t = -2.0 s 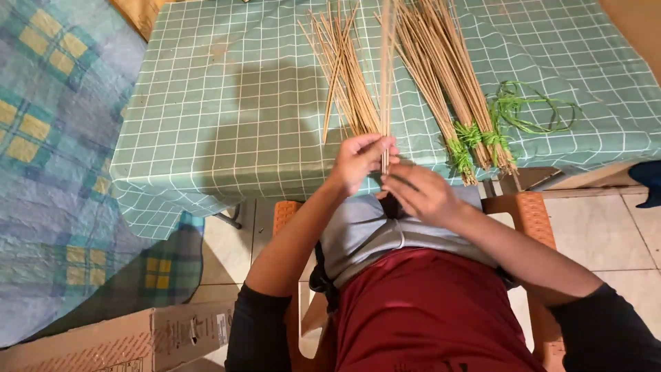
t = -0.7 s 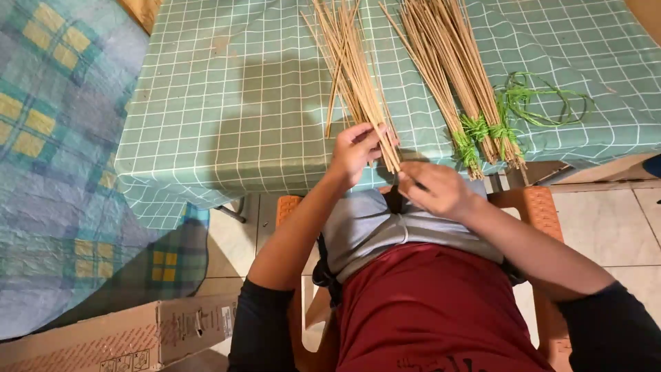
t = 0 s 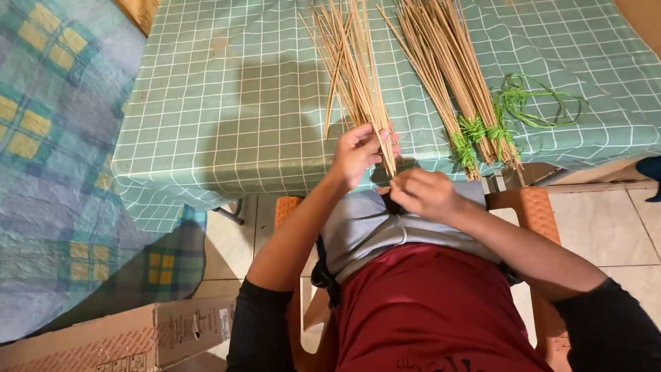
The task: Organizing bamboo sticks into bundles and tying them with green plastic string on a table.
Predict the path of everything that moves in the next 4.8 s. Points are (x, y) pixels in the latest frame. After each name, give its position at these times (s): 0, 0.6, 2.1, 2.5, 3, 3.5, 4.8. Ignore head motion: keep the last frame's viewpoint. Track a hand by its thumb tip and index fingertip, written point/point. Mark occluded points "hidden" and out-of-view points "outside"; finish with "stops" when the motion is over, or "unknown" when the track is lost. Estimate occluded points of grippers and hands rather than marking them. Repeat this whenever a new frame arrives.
untied bunch of bamboo sticks: (372, 88) (360, 82) (348, 67) (354, 69) (360, 88) (365, 95) (342, 80)
left hand: (386, 132)/(389, 125) (376, 137)/(383, 130) (356, 121)/(375, 128) (361, 121)/(375, 128) (374, 125)/(379, 136) (379, 125)/(382, 134) (362, 118)/(363, 122)
right hand: (389, 181)/(397, 190) (390, 180)/(395, 184) (602, 259)/(590, 243) (411, 195)/(408, 190) (393, 163)/(408, 159) (400, 160)/(407, 162) (396, 164)/(399, 157)

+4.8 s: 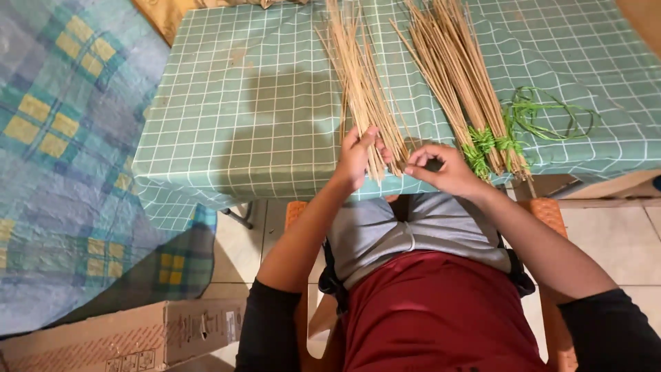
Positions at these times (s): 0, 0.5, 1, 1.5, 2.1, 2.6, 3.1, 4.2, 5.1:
untied bunch of bamboo sticks: (355, 91) (366, 87) (367, 93) (364, 89) (367, 93) (354, 92) (367, 91) (371, 86) (357, 74)
single bamboo stick: hidden hidden (395, 116) (398, 112) (403, 90) hidden hidden hidden hidden
single bamboo stick: hidden hidden (396, 99) (398, 93) (398, 93) (398, 93) (398, 93) (408, 81) hidden
left hand: (374, 128)/(374, 132) (365, 124)/(378, 135) (377, 130)/(383, 135) (369, 128)/(378, 134) (373, 131)/(381, 134) (368, 128)/(370, 133) (366, 128)/(379, 132) (371, 123)/(379, 129) (368, 106)/(374, 113)
right hand: (407, 174)/(409, 166) (401, 185)/(398, 163) (421, 150)/(419, 146) (430, 153)/(432, 150) (391, 187)/(388, 188) (384, 209)/(379, 204) (425, 149)/(421, 134) (443, 131)/(446, 110) (409, 130)/(405, 120)

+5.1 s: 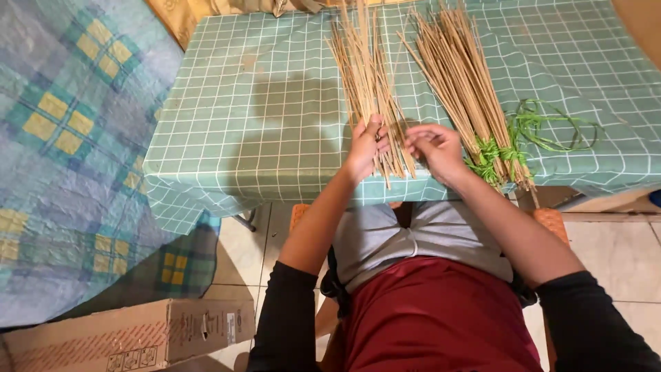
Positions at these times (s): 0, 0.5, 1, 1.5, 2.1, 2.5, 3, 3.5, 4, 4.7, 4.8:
untied bunch of bamboo sticks: (365, 83) (372, 82) (375, 77) (377, 78) (379, 81) (384, 81) (366, 82) (367, 80) (361, 82) (355, 80) (352, 81)
single bamboo stick: hidden hidden hidden hidden hidden hidden hidden (412, 76) (373, 83) hidden hidden
left hand: (374, 114)/(380, 120) (373, 113)/(385, 116) (375, 112)/(387, 118) (376, 114)/(388, 119) (384, 113)/(391, 120) (391, 118)/(395, 131) (378, 114)/(386, 125) (374, 112)/(383, 126) (371, 114)/(382, 124) (371, 111)/(378, 122) (372, 112)/(374, 118)
right hand: (415, 137)/(411, 128) (417, 137)/(424, 148) (408, 148)/(417, 152) (416, 141)/(418, 144) (419, 141)/(414, 139) (401, 154)/(399, 153) (400, 151)/(415, 155) (416, 142)/(416, 147) (401, 147)/(403, 149) (391, 169)/(398, 163) (389, 177)/(399, 168)

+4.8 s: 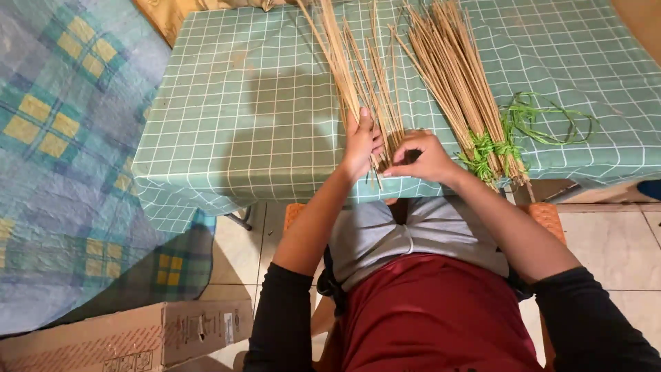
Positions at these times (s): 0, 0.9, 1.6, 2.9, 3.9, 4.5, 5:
untied bunch of bamboo sticks: (344, 75) (341, 79) (349, 80) (359, 80) (389, 79) (375, 80) (377, 80)
left hand: (365, 107)/(367, 114) (365, 110)/(368, 113) (377, 111)/(363, 106) (376, 108)/(375, 110) (400, 120)/(394, 124) (393, 116)/(395, 121) (391, 116)/(394, 127)
right hand: (384, 174)/(393, 164) (384, 194)/(396, 166) (380, 177)/(395, 163) (391, 149)/(398, 147) (396, 140)/(396, 142) (392, 151)/(391, 145) (388, 157)/(402, 166)

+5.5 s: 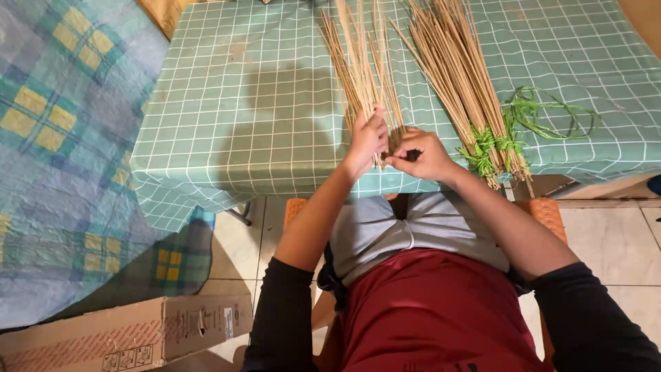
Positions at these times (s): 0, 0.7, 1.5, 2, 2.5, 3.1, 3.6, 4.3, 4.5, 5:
untied bunch of bamboo sticks: (362, 72) (354, 72) (363, 71) (358, 70) (366, 71) (371, 71) (362, 70) (364, 71) (365, 71) (378, 71)
single bamboo stick: hidden hidden hidden hidden hidden hidden hidden (386, 84) (399, 83) (364, 79)
left hand: (379, 106)/(376, 117) (363, 102)/(375, 118) (369, 104)/(382, 119) (354, 103)/(377, 118) (360, 104)/(383, 121) (366, 105)/(386, 122) (360, 103)/(381, 120) (361, 105)/(382, 120) (362, 105)/(381, 119) (389, 110)/(392, 124)
right hand: (384, 160)/(397, 162) (380, 169)/(392, 164) (379, 168)/(391, 162) (379, 167)/(392, 161) (380, 168)/(393, 163) (380, 163)/(391, 160) (398, 136)/(409, 135) (398, 140)/(406, 140) (411, 130)/(412, 131) (399, 138)/(398, 141)

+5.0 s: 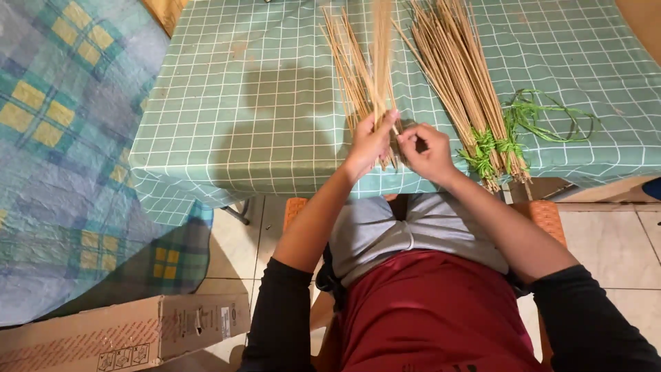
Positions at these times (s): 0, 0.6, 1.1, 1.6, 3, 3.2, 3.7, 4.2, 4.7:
untied bunch of bamboo sticks: (381, 70) (369, 70) (363, 69) (364, 71) (364, 71) (358, 73) (373, 73) (371, 70) (377, 70)
left hand: (391, 109)/(395, 124) (360, 99)/(384, 121) (369, 102)/(386, 117) (368, 104)/(384, 117) (392, 111)/(386, 115) (391, 113)/(386, 113) (386, 110)/(390, 126) (366, 102)/(388, 120) (373, 103)/(391, 121)
right hand: (401, 138)/(400, 140) (389, 158)/(401, 161) (383, 161)/(401, 160) (380, 172)/(399, 163) (391, 149)/(396, 147) (391, 149)/(394, 145) (386, 160)/(391, 148) (378, 177)/(387, 161) (378, 167)/(395, 159)

